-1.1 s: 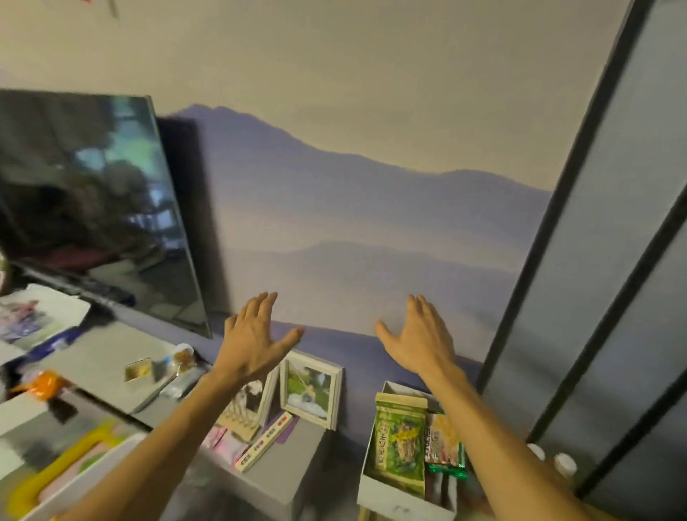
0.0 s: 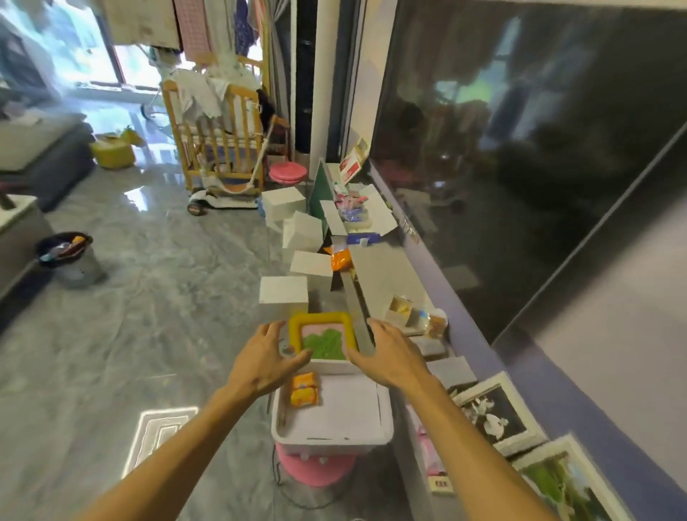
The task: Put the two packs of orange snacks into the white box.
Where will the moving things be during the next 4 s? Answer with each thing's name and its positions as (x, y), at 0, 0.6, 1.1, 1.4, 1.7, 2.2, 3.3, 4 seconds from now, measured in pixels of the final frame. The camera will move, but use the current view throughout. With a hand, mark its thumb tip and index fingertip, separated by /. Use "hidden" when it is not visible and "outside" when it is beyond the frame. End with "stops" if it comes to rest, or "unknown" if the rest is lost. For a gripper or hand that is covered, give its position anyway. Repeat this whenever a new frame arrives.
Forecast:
yellow-orange snack pack: (305, 397) (305, 397) (312, 405) (311, 410) (303, 377) (314, 245) outside outside
orange snack pack: (305, 380) (305, 380) (302, 387) (306, 386) (311, 345) (356, 225) outside outside
left hand: (315, 349)/(286, 319) (322, 392)/(300, 381) (297, 414)/(298, 407) (300, 418)/(298, 408) (304, 386)/(296, 372) (320, 257)/(304, 243) outside outside
right hand: (346, 347)/(362, 328) (311, 381)/(314, 374) (310, 394)/(308, 380) (308, 393)/(310, 386) (314, 355)/(313, 346) (354, 232)/(361, 229) outside outside

